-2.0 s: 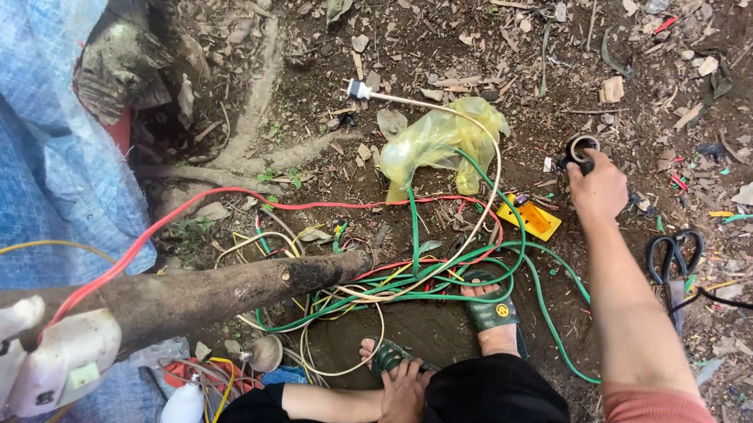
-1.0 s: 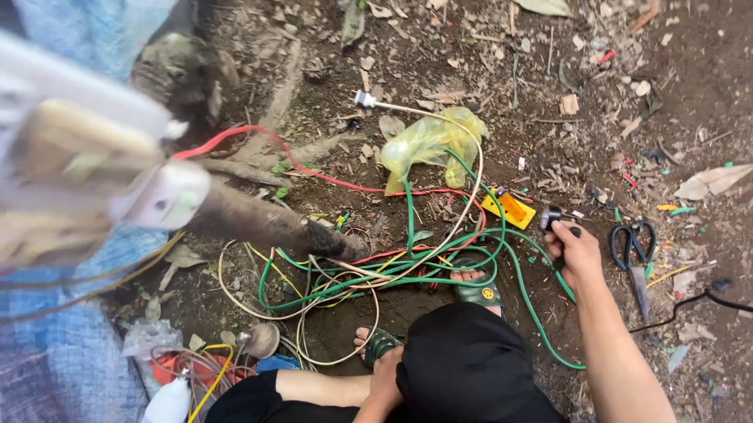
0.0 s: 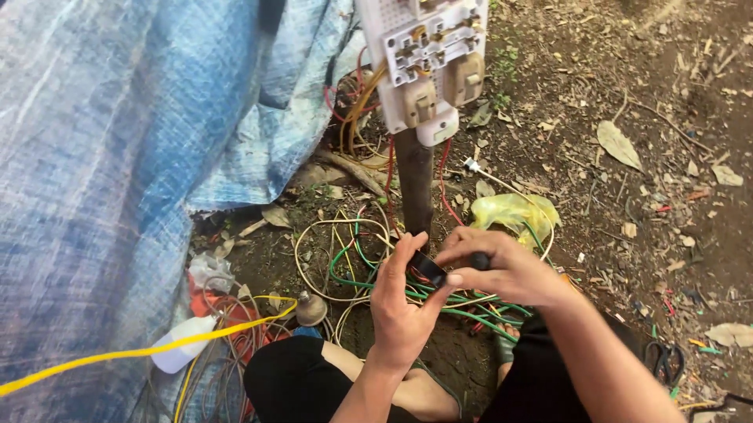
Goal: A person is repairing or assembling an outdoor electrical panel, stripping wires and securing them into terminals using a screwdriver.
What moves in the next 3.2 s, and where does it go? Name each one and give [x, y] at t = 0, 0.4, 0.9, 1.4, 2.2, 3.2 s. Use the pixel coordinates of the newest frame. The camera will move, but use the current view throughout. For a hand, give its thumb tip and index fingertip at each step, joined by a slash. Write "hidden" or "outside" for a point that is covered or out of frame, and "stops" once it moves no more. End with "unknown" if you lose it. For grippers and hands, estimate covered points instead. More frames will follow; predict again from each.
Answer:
black-handled screwdriver: [478, 261] [477, 268] [485, 274] [481, 270] [527, 249] [628, 211]
left hand: [454, 285]/[412, 237] [441, 289]/[419, 250] [454, 303]/[430, 245] [434, 283]/[413, 241] [355, 292]/[337, 279] [418, 369]/[422, 351]
right hand: [451, 281]/[439, 269] [448, 287]/[436, 276] [454, 291]/[445, 283] [457, 287]/[445, 267] [495, 249]/[490, 226] [593, 202]/[593, 175]

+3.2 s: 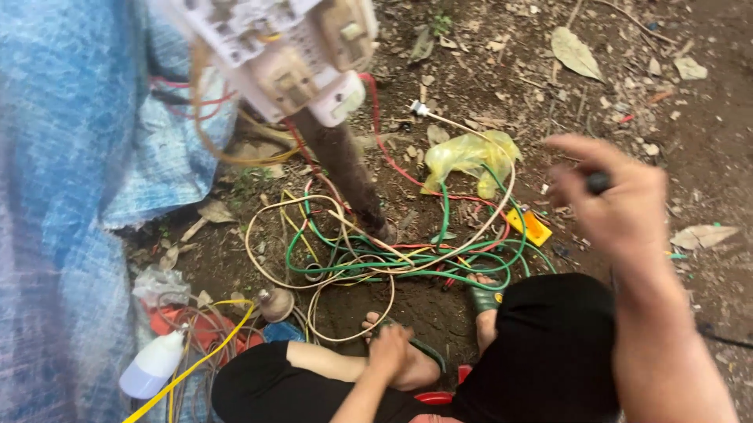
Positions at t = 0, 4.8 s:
right hand: [555, 175]/[552, 142] [516, 245]/[515, 240]

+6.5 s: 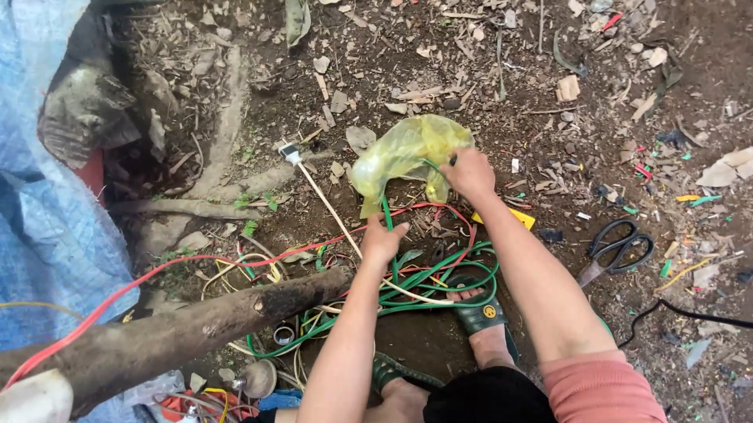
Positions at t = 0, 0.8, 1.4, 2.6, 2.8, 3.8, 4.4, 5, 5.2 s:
black-handled screwdriver: [454, 160] [596, 194] [673, 185] hidden hidden [574, 197] outside outside outside
yellow plastic bag: [412, 153] [500, 158] [563, 172] [538, 159] [537, 159] [561, 209] stops
white cord with plug: [351, 239] [427, 184] stops
green cable: [406, 280] [429, 254] stops
left hand: [400, 224]/[381, 215] [431, 240]/[418, 206] [492, 190]/[495, 182] [480, 195]/[480, 160] [485, 202]/[481, 161] [453, 346]/[448, 315] outside outside outside
right hand: [441, 168]/[449, 155] [568, 194]/[565, 192] [645, 173]/[652, 153] [530, 169]/[528, 173] [537, 170]/[535, 183] [545, 203]/[548, 194] outside outside outside

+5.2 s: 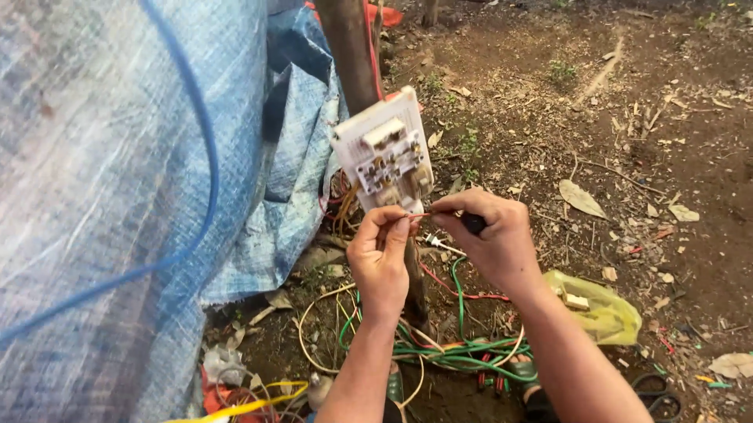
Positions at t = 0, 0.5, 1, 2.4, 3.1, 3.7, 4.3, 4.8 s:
black-handled screwdriver: [473, 222] [459, 201] [429, 164] [536, 149] [564, 154] [556, 158] [481, 193] [463, 196]
short red wire piece: [420, 215] [406, 195] [389, 157] hidden hidden hidden [439, 201] [421, 207]
white electrical panel: [385, 156] [385, 156] [375, 154] [367, 143] stops
left hand: [407, 218]/[411, 218] [390, 199]/[391, 194] [367, 180]/[359, 170] [460, 262]/[459, 260] [407, 335]/[401, 339] [415, 337]/[413, 342] [430, 199]/[435, 198] [420, 194]/[425, 192]
right hand: [439, 220]/[433, 210] [419, 196]/[417, 193] [402, 155]/[403, 151] [509, 137]/[508, 131] [530, 150]/[528, 142] [520, 158]/[518, 149] [449, 200]/[444, 191] [429, 201]/[426, 191]

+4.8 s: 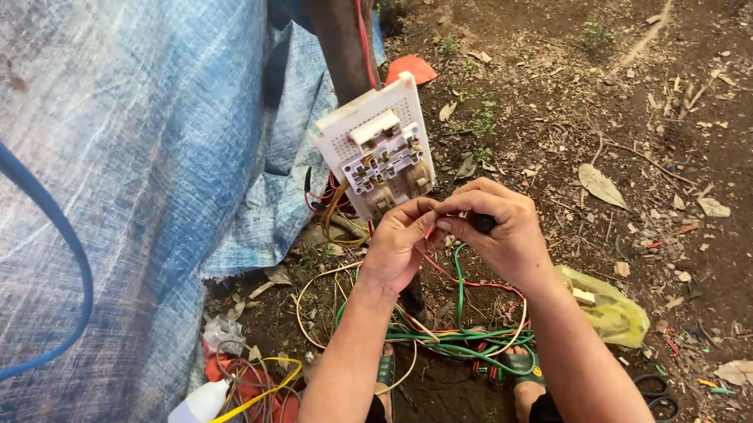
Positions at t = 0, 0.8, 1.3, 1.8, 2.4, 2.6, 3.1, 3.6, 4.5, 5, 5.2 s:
black-handled screwdriver: [482, 222] [481, 200] [434, 151] [427, 149] [429, 155] [430, 154] [428, 163] [428, 166] [428, 159] [428, 151] [425, 149]
short red wire piece: [432, 228] [420, 196] [377, 141] [366, 138] stops
left hand: [432, 210]/[438, 208] [386, 192]/[390, 187] [371, 163]/[354, 147] [370, 153]/[362, 150] stops
right hand: [442, 223]/[440, 212] [437, 188]/[437, 185] [396, 142]/[398, 142] [394, 136]/[394, 134] [397, 142]/[397, 137] [397, 140]/[399, 136] [397, 146]/[398, 143] [399, 144]/[399, 142] [395, 140]/[398, 140] [398, 133]/[399, 136] [392, 132]/[397, 133]

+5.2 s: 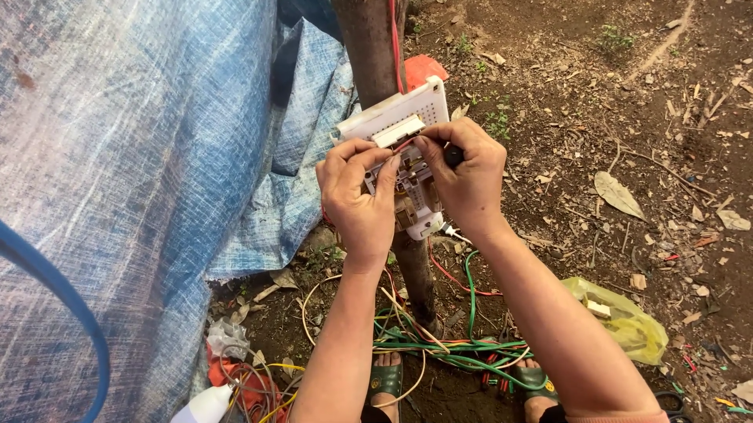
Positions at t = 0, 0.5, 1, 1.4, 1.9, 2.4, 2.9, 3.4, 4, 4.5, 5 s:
black-handled screwdriver: [453, 155] [454, 139] [458, 128] [535, 108] [490, 139] [504, 208] [473, 216] [471, 219] [472, 219] [520, 198] [584, 193]
left hand: [395, 153]/[393, 155] [389, 146]/[382, 140] [389, 142]/[384, 142] [388, 145]/[381, 138] [378, 187]/[364, 163] [416, 208]/[377, 159] [421, 221]/[395, 165] [415, 230]/[371, 152] [421, 210]/[372, 155] [420, 206]/[365, 148] [426, 208]/[370, 156]
right hand: [418, 137]/[424, 138] [413, 132]/[422, 122] [425, 135]/[423, 124] [424, 120]/[435, 120] [459, 136]/[456, 108] [475, 208]/[471, 164] [453, 216]/[455, 174] [450, 216]/[454, 169] [452, 220]/[459, 173] [488, 194]/[502, 153] [607, 165]/[598, 151]

